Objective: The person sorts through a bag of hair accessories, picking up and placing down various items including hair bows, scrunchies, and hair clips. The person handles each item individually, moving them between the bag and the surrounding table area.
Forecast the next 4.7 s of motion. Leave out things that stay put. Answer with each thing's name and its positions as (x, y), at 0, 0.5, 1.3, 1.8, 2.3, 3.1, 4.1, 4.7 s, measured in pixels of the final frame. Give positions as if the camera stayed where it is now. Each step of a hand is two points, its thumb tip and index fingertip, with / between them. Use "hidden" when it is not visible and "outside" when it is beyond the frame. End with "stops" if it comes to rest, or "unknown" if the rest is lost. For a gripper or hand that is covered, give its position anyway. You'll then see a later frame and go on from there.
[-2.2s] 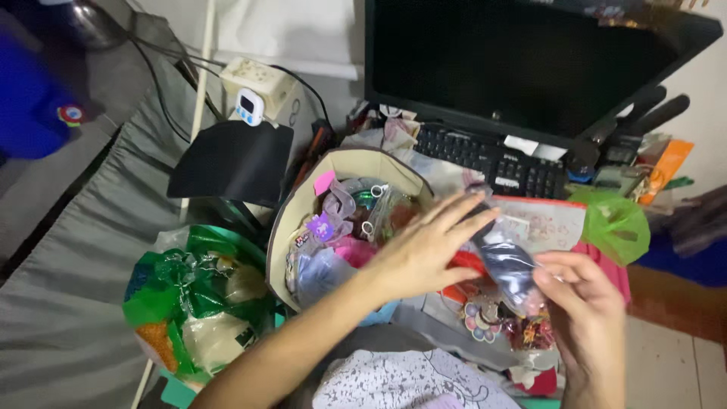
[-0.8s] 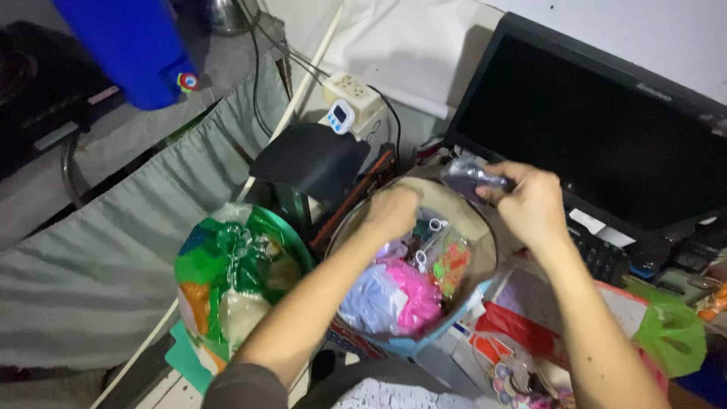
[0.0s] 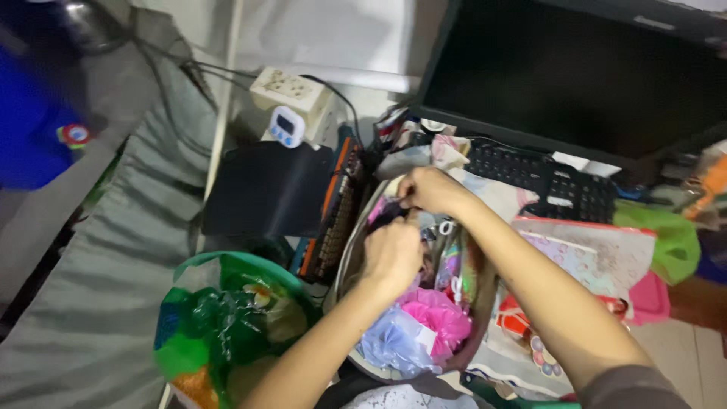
white satin hair bow: hidden hidden hidden hidden hidden (551, 292) (526, 289) (559, 319)
left hand: (414, 236)/(409, 217) (416, 235)/(406, 236) (428, 236)/(414, 199) (573, 367)/(584, 333) (568, 334)/(565, 308) (544, 293)/(539, 286) (516, 294)/(505, 269) (551, 380)/(526, 315)
right hand: (405, 205)/(401, 196) (404, 212)/(396, 198) (582, 328)/(578, 309) (587, 330)/(585, 321) (609, 310)/(600, 301) (620, 323)/(606, 316) (537, 302)/(537, 287) (570, 309)/(572, 269)

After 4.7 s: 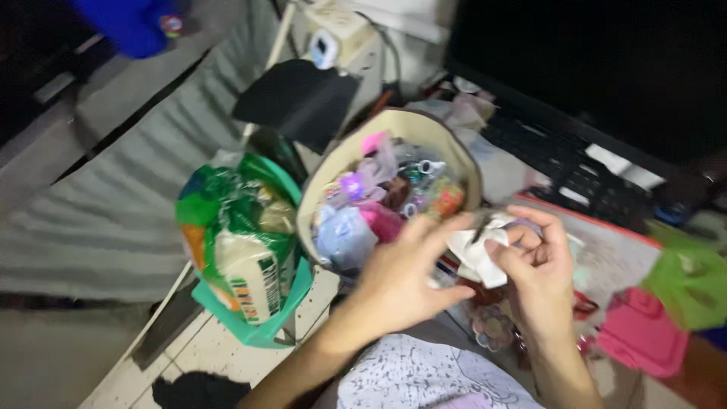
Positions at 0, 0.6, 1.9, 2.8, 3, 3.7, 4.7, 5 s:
white satin hair bow: (482, 250) (429, 151) (491, 194) (447, 186) (451, 186) (474, 196) (514, 174) (577, 216)
bunch of cream, red and gold bows: hidden hidden hidden (374, 191) (381, 189) (374, 150) (370, 149) (359, 129)
purple sheer ribbon bow: (360, 178) (360, 178) (360, 178) (421, 203) (424, 206) (441, 144) (496, 130) (579, 151)
left hand: (453, 297)/(450, 235) (400, 174)/(406, 172) (373, 245)/(360, 207) (361, 258)/(357, 239) (361, 225)/(364, 208) (364, 143)/(359, 133) (347, 140)/(361, 122) (324, 122)/(335, 96)
right hand: (497, 247)/(513, 213) (453, 168)/(457, 149) (485, 163)/(478, 144) (418, 191)/(419, 186) (422, 190)/(424, 188) (446, 173)/(449, 149) (508, 133)/(512, 120) (594, 154)/(599, 146)

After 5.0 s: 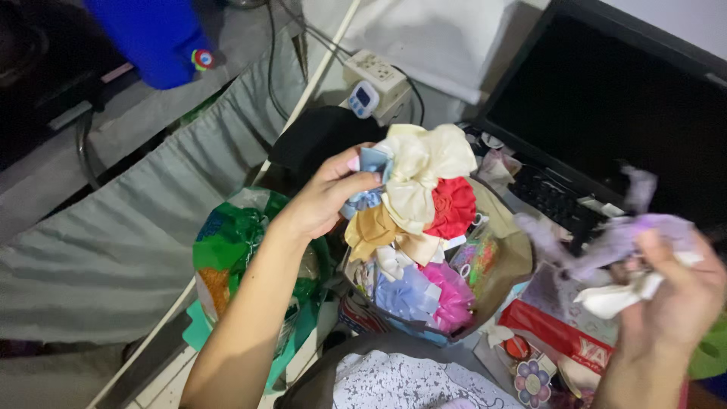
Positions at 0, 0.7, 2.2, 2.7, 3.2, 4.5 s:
white satin hair bow: (622, 293) (556, 232) (499, 238) (488, 243) (552, 217) (433, 217)
bunch of cream, red and gold bows: (411, 191) (407, 167) (468, 200) (453, 226) (429, 250) (443, 238)
purple sheer ribbon bow: (625, 233) (466, 188) hidden (496, 288) (459, 293) (434, 277)
left hand: (377, 182)/(389, 157) (383, 163)/(391, 152) (477, 263)/(478, 209) (446, 257)/(464, 211) (439, 230)/(404, 176) (416, 196)/(416, 187)
right hand: (638, 236)/(642, 229) (565, 216)/(563, 183) (513, 240)/(520, 211) (498, 236)/(507, 211) (573, 210)/(582, 184) (439, 198)/(428, 166)

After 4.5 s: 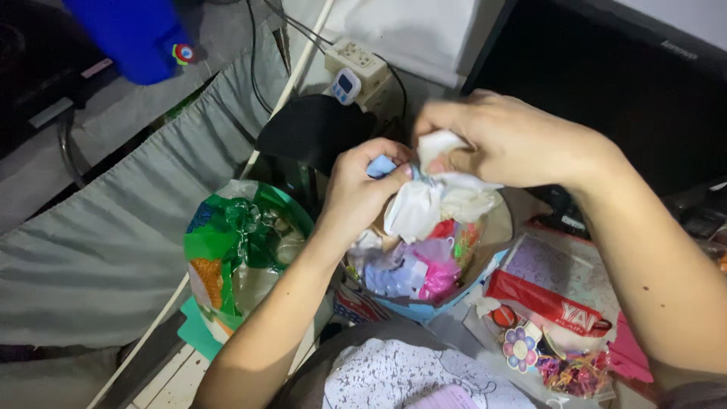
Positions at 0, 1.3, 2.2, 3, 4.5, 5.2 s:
white satin hair bow: (427, 187) (237, 122) (268, 120) (375, 220) hidden hidden
bunch of cream, red and gold bows: (437, 210) (302, 137) (325, 138) (406, 223) hidden hidden
purple sheer ribbon bow: (429, 248) (352, 160) (369, 164) (435, 248) hidden hidden
bunch of blue and pink tulle bows: (407, 276) (391, 265) (524, 197) (555, 199) (400, 266) (417, 279)
left hand: (410, 169)/(410, 160) (279, 151)/(259, 129) (306, 148)/(281, 118) (392, 259)/(372, 188) (351, 241)/(345, 221) (410, 260)/(410, 234)
right hand: (434, 169)/(422, 136) (387, 283)/(411, 236) (545, 180)/(537, 158) (589, 179)/(574, 168) (372, 275)/(385, 225) (477, 322)/(483, 309)

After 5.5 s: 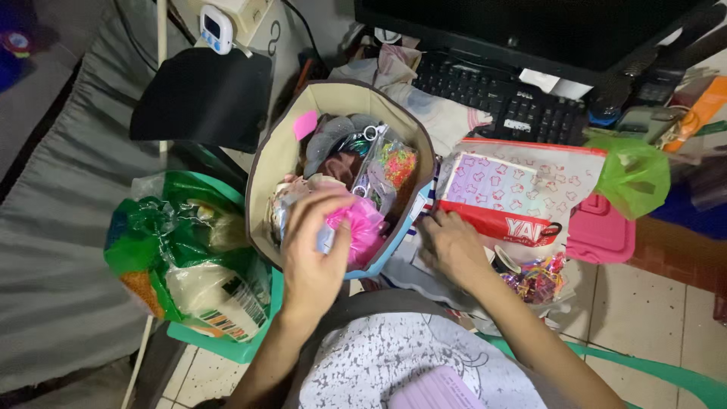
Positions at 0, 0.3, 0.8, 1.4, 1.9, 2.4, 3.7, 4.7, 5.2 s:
small pale pink bow hair tie: hidden (428, 243) (450, 202) (545, 204) (511, 231) (411, 222) hidden hidden hidden
small peach hair tie: hidden hidden hidden (477, 217) (484, 196) (402, 186) (293, 154) stops
red-trimmed patterned zip pouch: (513, 193) (513, 193) (513, 193) (513, 193) (513, 193) (513, 193) (513, 193) (513, 193) (504, 181)
left hand: (347, 220)/(350, 201) (433, 291)/(439, 292) (430, 266)/(436, 261) (470, 228)/(462, 220) (469, 204)/(475, 205) (403, 214)/(398, 201) (263, 154)/(242, 111) (463, 266)/(466, 253) (466, 177)/(451, 144)
right hand: (424, 250)/(426, 222) (462, 220)/(453, 200) (464, 217)/(460, 200) (550, 221)/(539, 217) (524, 238)/(504, 231) (435, 216)/(426, 194) (420, 141)/(400, 124) (638, 235)/(642, 230) (555, 171)/(555, 168)

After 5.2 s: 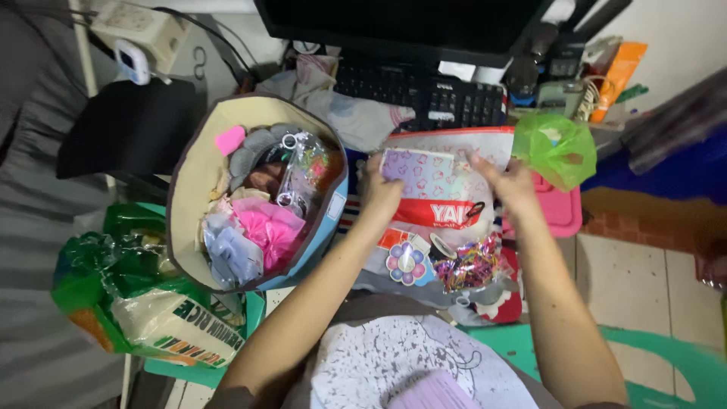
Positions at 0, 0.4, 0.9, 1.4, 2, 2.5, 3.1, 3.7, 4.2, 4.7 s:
red-trimmed patterned zip pouch: (441, 180) (442, 173) (525, 117) (518, 121) (557, 116) (588, 112) (484, 178) (451, 164) (437, 178) (437, 178)
purple backing card: hidden hidden hidden hidden hidden hidden hidden (365, 100) (373, 123) (379, 171)
thin brown hair elastic: hidden hidden hidden hidden (667, 35) outside hidden hidden hidden (461, 52)
left hand: (400, 181)/(381, 153) (380, 158)/(358, 120) (435, 144)/(441, 109) (488, 123)/(478, 97) (397, 158)/(395, 152) (429, 159)/(435, 130) (397, 154)/(394, 159) (354, 68)/(339, 55) (280, 140)/(277, 132) (373, 144)/(364, 120)
right hand: (481, 162)/(484, 160) (491, 150)/(487, 140) (660, 93)/(646, 66) (575, 140)/(594, 80) (614, 93)/(622, 81) (669, 81)/(667, 77) (524, 162)/(518, 150) (440, 126)/(438, 111) (434, 87)/(430, 76) (427, 88)/(439, 24)

